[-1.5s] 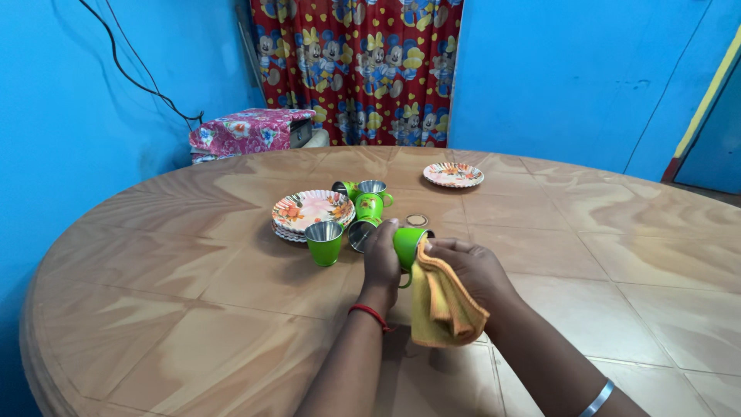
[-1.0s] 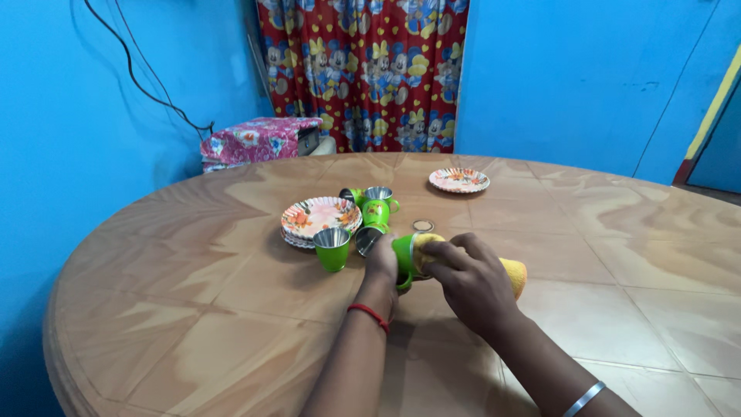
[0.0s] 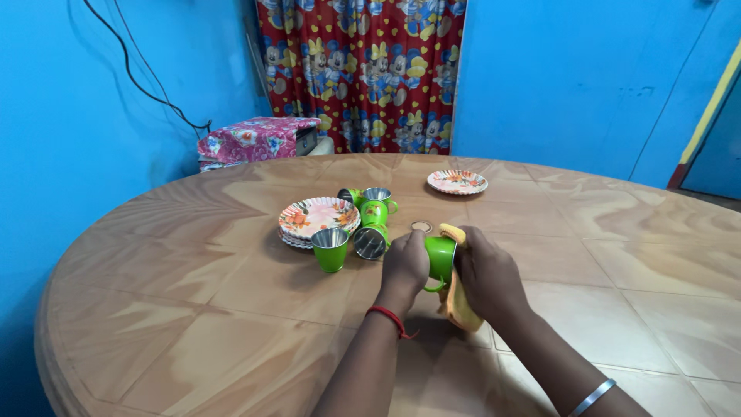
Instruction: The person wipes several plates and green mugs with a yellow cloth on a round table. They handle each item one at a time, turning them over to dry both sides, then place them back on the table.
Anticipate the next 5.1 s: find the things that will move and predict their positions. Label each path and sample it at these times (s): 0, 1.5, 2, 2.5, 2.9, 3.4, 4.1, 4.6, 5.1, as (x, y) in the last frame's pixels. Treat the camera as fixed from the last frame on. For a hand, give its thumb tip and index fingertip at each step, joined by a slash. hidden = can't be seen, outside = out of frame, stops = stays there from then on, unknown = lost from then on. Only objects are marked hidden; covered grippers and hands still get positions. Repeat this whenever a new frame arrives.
green steel mug: (435, 257) (418, 271) (437, 255) (437, 248) (433, 249) (424, 240) (423, 252) (415, 253) (410, 261)
yellow cloth: (459, 290) (443, 267) (464, 293) (477, 291) (449, 295) (443, 298) (447, 320) (488, 271) (452, 289)
left hand: (419, 229)/(429, 251) (409, 241)/(424, 253) (416, 228)/(426, 245) (414, 230)/(421, 233) (415, 230)/(415, 236) (400, 229)/(406, 226) (401, 225)/(406, 237) (390, 231)/(402, 238) (395, 241)/(410, 251)
right hand: (459, 252)/(456, 233) (443, 267)/(423, 232) (461, 249)/(461, 228) (462, 250)/(452, 255) (463, 234)/(444, 247) (427, 248)/(425, 245) (428, 262)/(421, 266) (475, 223)/(457, 242) (436, 255)/(431, 243)

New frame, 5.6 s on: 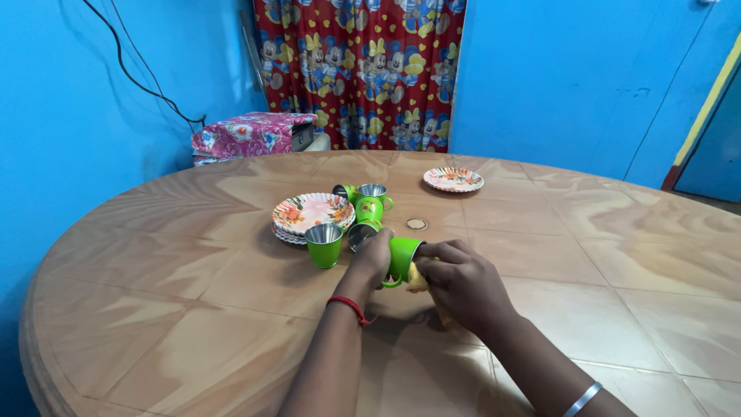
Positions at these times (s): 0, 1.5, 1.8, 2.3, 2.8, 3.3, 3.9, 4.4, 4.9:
green steel mug: (401, 258) (410, 251) (417, 251) (412, 247) (430, 254) (450, 263) (400, 233) (412, 264) (431, 244)
yellow cloth: (424, 285) (435, 293) (458, 296) (446, 272) (440, 275) (473, 283) (424, 261) (436, 280) (461, 259)
left hand: (386, 232)/(397, 251) (391, 223)/(396, 235) (398, 221)/(401, 234) (394, 226)/(397, 235) (416, 234)/(426, 239) (438, 232)/(439, 240) (413, 245)/(403, 233) (415, 235)/(425, 253) (406, 221)/(412, 231)
right hand: (428, 280)/(419, 269) (433, 273)/(425, 246) (443, 253)/(432, 251) (473, 214)/(445, 226) (433, 246)/(434, 234) (466, 237)/(454, 243) (439, 237)/(431, 234) (437, 257)/(426, 228) (454, 246)/(446, 237)

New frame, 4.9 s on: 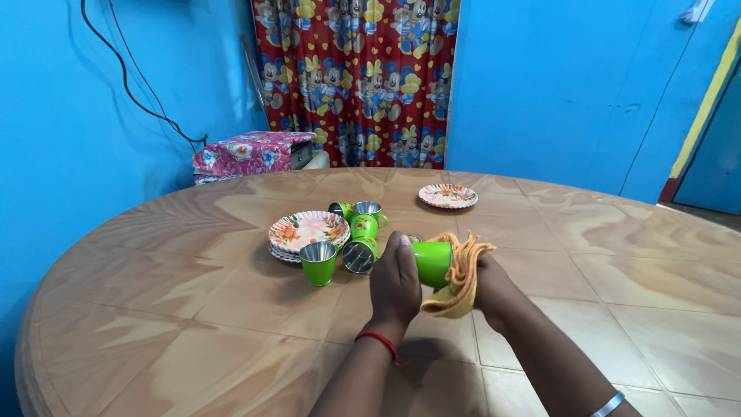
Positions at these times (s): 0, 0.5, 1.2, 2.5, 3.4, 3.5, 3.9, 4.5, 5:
green steel mug: (430, 263) (409, 237) (433, 256) (435, 245) (416, 247) (416, 247) (422, 256) (432, 269) (420, 264)
yellow cloth: (460, 278) (449, 267) (462, 282) (432, 268) (431, 262) (434, 262) (434, 280) (454, 308) (430, 308)
left hand: (404, 240)/(411, 250) (392, 236)/(391, 244) (443, 261)/(444, 255) (412, 240)/(427, 247) (395, 231)/(421, 246) (399, 228)/(422, 249) (427, 235)/(430, 262) (428, 247)/(435, 265) (408, 234)/(420, 253)
right hand: (453, 265)/(445, 255) (470, 253)/(455, 256) (470, 248)/(458, 242) (426, 289)/(442, 239) (438, 296)/(417, 250) (431, 301)/(412, 248) (420, 297)/(429, 243) (459, 280)/(448, 252) (438, 272)/(436, 251)

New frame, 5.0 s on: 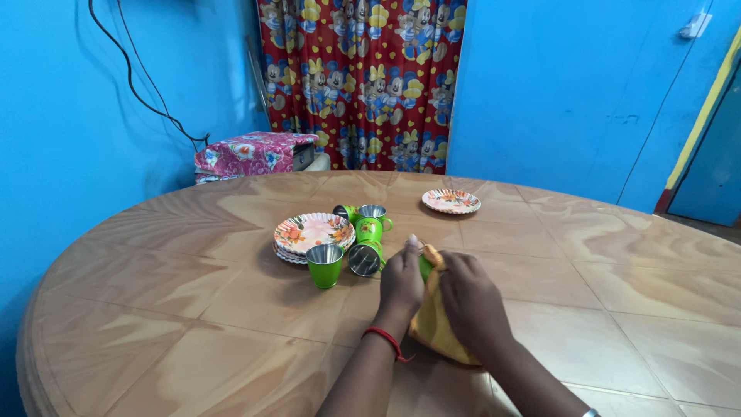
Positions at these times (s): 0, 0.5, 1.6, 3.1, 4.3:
green steel mug: (425, 268) (431, 265) (439, 268) (432, 248) (415, 253)
yellow cloth: (435, 313) (448, 310) (479, 309) (473, 267) (425, 297)
left hand: (413, 237)/(424, 257) (421, 235)/(427, 267) (406, 241)/(431, 262) (444, 269)/(424, 221) (394, 229)/(422, 227)
right hand: (444, 276)/(442, 255) (452, 260)/(444, 252) (455, 254)/(435, 260) (498, 241)/(503, 223) (419, 274)/(426, 265)

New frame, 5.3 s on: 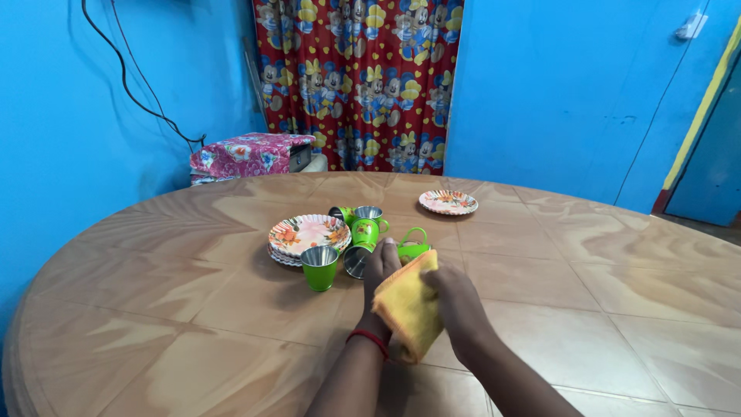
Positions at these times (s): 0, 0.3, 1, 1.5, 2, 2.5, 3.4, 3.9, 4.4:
green steel mug: (412, 253) (402, 266) (449, 256) (435, 267) (437, 266) (440, 268) (445, 257) (442, 261) (456, 265)
yellow cloth: (410, 303) (415, 308) (450, 302) (443, 306) (452, 304) (452, 303) (469, 299) (467, 303) (477, 304)
left hand: (389, 241)/(399, 256) (384, 261)/(400, 271) (433, 259)/(431, 253) (415, 253)/(419, 263) (447, 266)/(428, 260) (438, 260)/(433, 282) (427, 254)/(439, 272) (429, 248)/(433, 283) (442, 262)/(452, 281)
right hand: (426, 269)/(416, 271) (415, 303)/(409, 272) (470, 251)/(446, 261) (449, 261)/(455, 273) (467, 254)/(456, 265) (460, 259)/(465, 267) (471, 259)/(464, 247) (465, 262)/(459, 253) (486, 253)/(472, 252)

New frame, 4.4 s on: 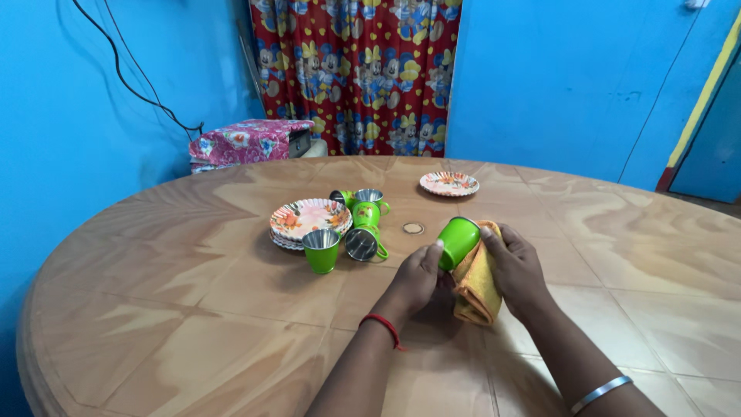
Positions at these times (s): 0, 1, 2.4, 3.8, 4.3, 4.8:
green steel mug: (456, 242) hidden (436, 236) (436, 228) (429, 234) (428, 235)
yellow cloth: (478, 280) (430, 279) (472, 258) (460, 266) stops
left hand: (442, 240)/(453, 259) (404, 242)/(418, 242) (415, 218)/(416, 233) (421, 217)/(427, 218) (438, 231)/(419, 220) (429, 230)/(418, 220)
right hand: (487, 229)/(472, 229) (420, 262)/(417, 237) (484, 231)/(476, 227) (465, 248)/(465, 223) (460, 251)/(461, 227) (456, 250)/(456, 225)

